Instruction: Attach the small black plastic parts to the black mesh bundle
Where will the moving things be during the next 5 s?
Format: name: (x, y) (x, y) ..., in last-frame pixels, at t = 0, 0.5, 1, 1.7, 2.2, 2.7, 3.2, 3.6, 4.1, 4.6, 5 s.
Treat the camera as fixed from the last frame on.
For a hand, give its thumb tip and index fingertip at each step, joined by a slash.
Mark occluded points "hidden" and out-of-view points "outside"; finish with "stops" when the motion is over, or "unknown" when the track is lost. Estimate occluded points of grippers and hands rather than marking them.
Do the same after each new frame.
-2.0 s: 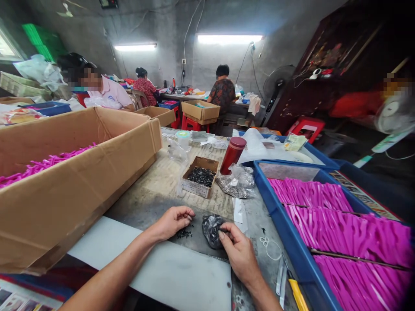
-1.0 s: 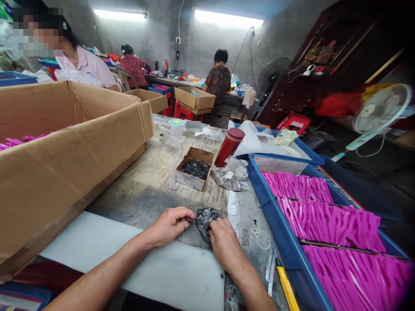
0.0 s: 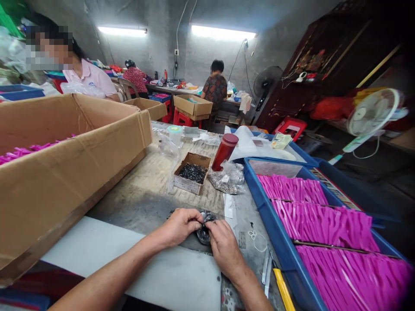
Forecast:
small black plastic part: (202, 223) (205, 224) (207, 227) (207, 228) (207, 228) (208, 227) (207, 228) (207, 229) (203, 222) (189, 166) hidden
left hand: (197, 225)/(202, 227) (200, 225)/(202, 230) (203, 228)/(204, 233) (203, 229)/(205, 234) (202, 228)/(203, 232) (203, 229)/(204, 234) (202, 229)/(204, 234) (203, 229)/(204, 235) (199, 221)/(199, 227) (187, 168)/(190, 169) (182, 211)/(184, 214)

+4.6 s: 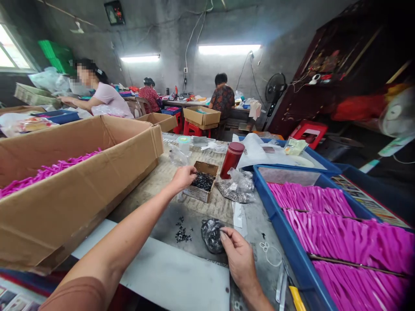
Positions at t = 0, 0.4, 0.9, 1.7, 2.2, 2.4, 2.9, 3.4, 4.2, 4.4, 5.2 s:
small black plastic part: hidden hidden (197, 224) (203, 226) (206, 228) (206, 228) (206, 228) (207, 227) (211, 232) (211, 232) (211, 236)
left hand: (195, 176)/(198, 176) (191, 217)/(193, 220) (191, 227)/(196, 231) (200, 226)/(205, 231) (202, 228)/(208, 232) (201, 228)/(208, 233) (201, 229)/(208, 232) (202, 230)/(210, 230) (204, 234)/(214, 230) (205, 235)/(216, 232) (206, 238)/(216, 235)
right hand: (221, 234)/(217, 232) (223, 233)/(218, 231) (225, 232)/(221, 230) (219, 239)/(215, 240) (220, 239)/(215, 239) (219, 238)/(215, 239) (220, 238)/(216, 239) (219, 238)/(214, 238) (219, 239)/(214, 239) (218, 240)/(213, 240) (217, 244)/(212, 245)

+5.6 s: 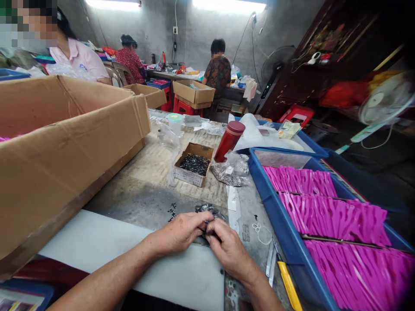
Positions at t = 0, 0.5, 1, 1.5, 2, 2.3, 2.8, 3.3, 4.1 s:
small black plastic part: (206, 225) (207, 225) (208, 224) (193, 187) hidden hidden hidden hidden hidden
small black plastic part: hidden hidden hidden hidden hidden hidden hidden (185, 201) (197, 214)
left hand: (200, 230)/(211, 230) (200, 231)/(216, 224) (199, 233)/(215, 220) (191, 191)/(194, 173) (189, 167)/(194, 164) (170, 198)/(175, 200) (168, 206)/(172, 209) (180, 205)/(185, 205) (195, 215)/(200, 218)
right hand: (212, 235)/(208, 240) (212, 236)/(209, 238) (209, 234)/(208, 232) (216, 223)/(213, 218) (218, 222)/(215, 220) (216, 223)/(213, 222) (216, 223)/(213, 223) (215, 221)/(209, 221) (210, 219)/(207, 222)

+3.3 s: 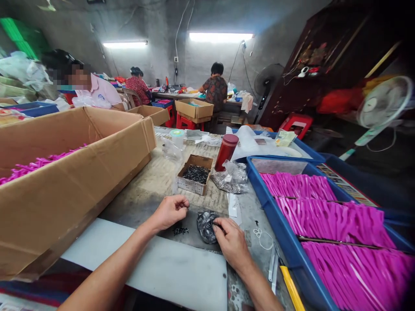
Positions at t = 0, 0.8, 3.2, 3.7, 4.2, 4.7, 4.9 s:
small black plastic part: (187, 207) (199, 218) hidden hidden (201, 215) (204, 218) (208, 220)
left hand: (184, 211)/(188, 211) (197, 219)/(202, 223) unknown

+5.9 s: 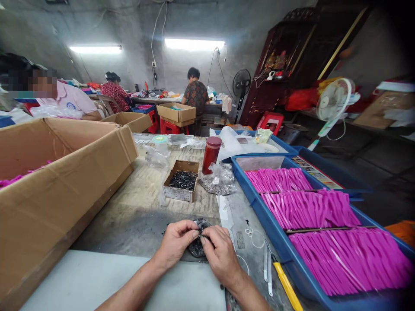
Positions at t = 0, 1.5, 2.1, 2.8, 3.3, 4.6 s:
small black plastic part: (200, 232) (199, 231) (199, 232) (199, 234) (199, 235) (182, 204)
left hand: (200, 233)/(199, 233) (199, 232)/(197, 235) (201, 233)/(198, 237) (199, 234)/(198, 241) (199, 234)/(198, 242) (183, 206)/(183, 208)

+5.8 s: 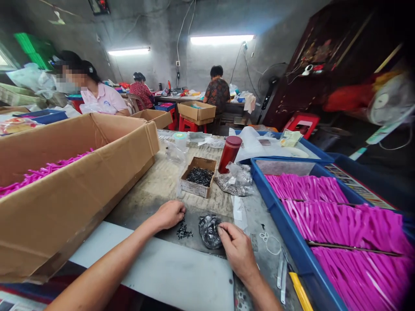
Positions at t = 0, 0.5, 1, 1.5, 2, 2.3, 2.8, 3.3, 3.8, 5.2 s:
small black plastic part: hidden (198, 217) (202, 221) (205, 224) (208, 227) (210, 227) (210, 228) stops
left hand: (180, 215)/(183, 218) (195, 220)/(198, 222) (199, 223)/(204, 226) (202, 225)/(205, 229) (205, 227)/(209, 232) (208, 227)/(210, 232) (208, 228)/(210, 233) (208, 229)/(209, 236) stops
right hand: (221, 229)/(216, 230) (213, 233)/(209, 235) (214, 233)/(210, 235) (216, 233)/(214, 237) (217, 231)/(214, 234) (216, 232)/(212, 235) (216, 233)/(212, 236) stops

